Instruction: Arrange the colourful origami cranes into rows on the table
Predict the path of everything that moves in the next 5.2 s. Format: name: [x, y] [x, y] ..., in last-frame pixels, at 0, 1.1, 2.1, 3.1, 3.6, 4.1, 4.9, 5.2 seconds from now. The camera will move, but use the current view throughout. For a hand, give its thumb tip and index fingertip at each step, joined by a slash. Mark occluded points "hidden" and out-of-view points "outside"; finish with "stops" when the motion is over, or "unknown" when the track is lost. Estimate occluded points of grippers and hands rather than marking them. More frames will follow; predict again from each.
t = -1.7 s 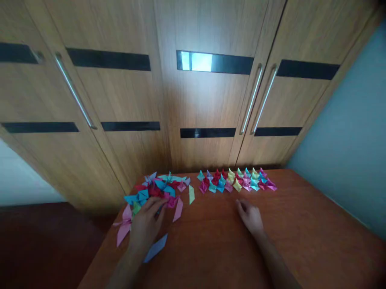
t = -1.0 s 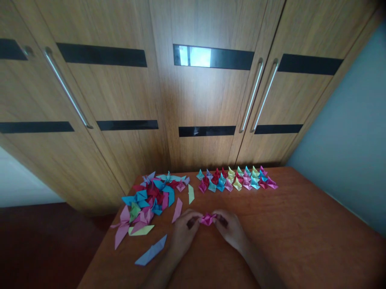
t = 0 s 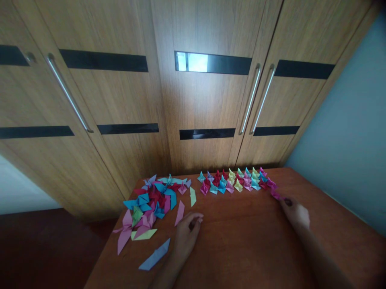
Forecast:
blue origami boat: [159, 213] [159, 213] [159, 213] [164, 210] [166, 208] [207, 218] [257, 195] [266, 193]
left hand: [200, 220]/[204, 218] [202, 218]/[205, 217] [184, 212]/[187, 207] unknown
right hand: [281, 200]/[283, 201] [275, 195]/[278, 198] [226, 204]/[225, 207] [227, 206]/[226, 209] [227, 205]/[226, 209] [220, 219]/[216, 214] [258, 200]/[258, 200] [271, 200]/[273, 200]

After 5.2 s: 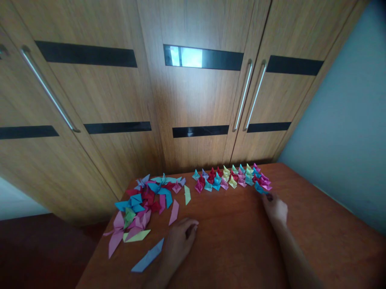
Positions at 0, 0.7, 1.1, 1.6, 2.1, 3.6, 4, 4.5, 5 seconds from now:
red origami boat: hidden hidden hidden hidden [154, 206] hidden [154, 202] [180, 210] [193, 222]
left hand: [195, 226]/[200, 226] [195, 228]/[201, 228] [194, 228]/[201, 227] [184, 220]/[190, 217] [171, 215]/[174, 211] [163, 210]/[165, 200] [161, 209]/[165, 206] [174, 206]/[172, 205] [188, 216]/[187, 214]
right hand: [265, 195]/[266, 195] [263, 193]/[265, 194] [264, 192]/[268, 192] [249, 193]/[249, 192] [230, 202]/[229, 203] [232, 205]/[228, 203] [233, 205]/[229, 204] [229, 206]/[225, 205] [203, 227]/[196, 223]

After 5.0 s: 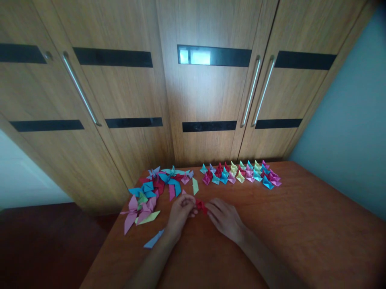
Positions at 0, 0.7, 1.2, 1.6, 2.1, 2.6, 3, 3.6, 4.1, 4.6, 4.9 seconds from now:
red origami boat: [201, 207] [233, 185] [260, 185] stops
pink origami boat: [185, 180] [185, 180] [185, 180] [185, 180] [185, 180] [185, 180] [187, 180] [194, 187] [214, 214] [220, 205] [251, 183]
left hand: [196, 202]/[194, 201] [199, 206]/[202, 206] [201, 208]/[205, 210] [202, 211]/[206, 212] [202, 211]/[206, 213] [186, 189]/[188, 188] [187, 182]/[186, 180] [188, 190]/[194, 187] [206, 213]/[212, 214] [206, 213]/[211, 205] [207, 213]/[212, 211]
right hand: [210, 213]/[203, 209] [240, 193]/[238, 191] [264, 190]/[267, 191] [262, 189]/[265, 190] [254, 186]/[257, 186] [235, 192]/[236, 197] [235, 192]/[236, 198] [234, 193]/[235, 198] [222, 216]/[218, 212] [227, 206]/[226, 206] [252, 187]/[253, 190]

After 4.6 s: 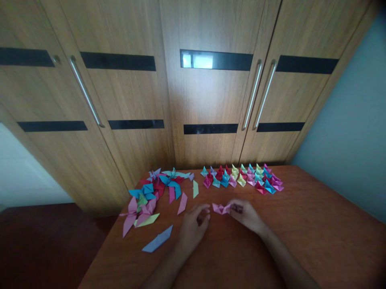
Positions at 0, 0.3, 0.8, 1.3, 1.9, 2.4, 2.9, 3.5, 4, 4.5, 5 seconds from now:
pink origami boat: [221, 209] [253, 187] [253, 188] [247, 197] stops
left hand: [206, 216]/[211, 209] [207, 217]/[212, 215] [207, 220]/[214, 220] stops
right hand: [228, 210]/[227, 210] [253, 191]/[254, 194] [255, 194]/[257, 196] [254, 189]/[255, 191] [242, 182]/[238, 179] [244, 183]/[240, 179] [247, 182]/[244, 183] [244, 175]/[241, 175] [241, 177]/[239, 175] [244, 173]/[242, 172] [238, 180]/[242, 182]

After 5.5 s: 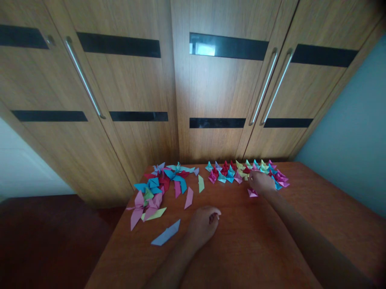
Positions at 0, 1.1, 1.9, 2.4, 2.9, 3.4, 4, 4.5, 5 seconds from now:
pink origami boat: [252, 193] [252, 193] [252, 193] [252, 193] [252, 193] [252, 193] [255, 192] [261, 187] [258, 183]
right hand: [248, 177]/[251, 178] [254, 178]/[255, 181] [254, 177]/[254, 179] [251, 178]/[253, 181] [252, 178]/[253, 181] [263, 183]/[264, 184] [256, 196]/[258, 196] [266, 194]/[264, 188] [264, 189]/[261, 183]

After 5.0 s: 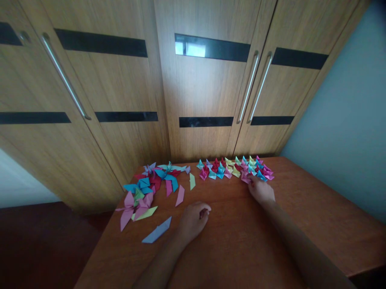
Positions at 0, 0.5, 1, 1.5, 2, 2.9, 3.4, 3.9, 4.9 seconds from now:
lavender origami boat: [188, 170] [188, 170] [188, 170] [188, 170] [189, 168] [205, 176] [239, 179] stops
left hand: [206, 212]/[212, 213] [206, 213]/[212, 213] [198, 207]/[203, 205] [180, 177]/[180, 174] [190, 165]/[185, 167] [201, 180]/[204, 178] [239, 185]/[241, 187] [241, 180]/[242, 184] [174, 182]/[176, 179]
right hand: [251, 183]/[249, 178] [253, 184]/[252, 178] [231, 195]/[231, 198] [230, 196]/[230, 199] [231, 195]/[230, 199] [232, 195]/[231, 199] [243, 192]/[244, 195] [244, 191]/[243, 193] [234, 196]/[235, 201]

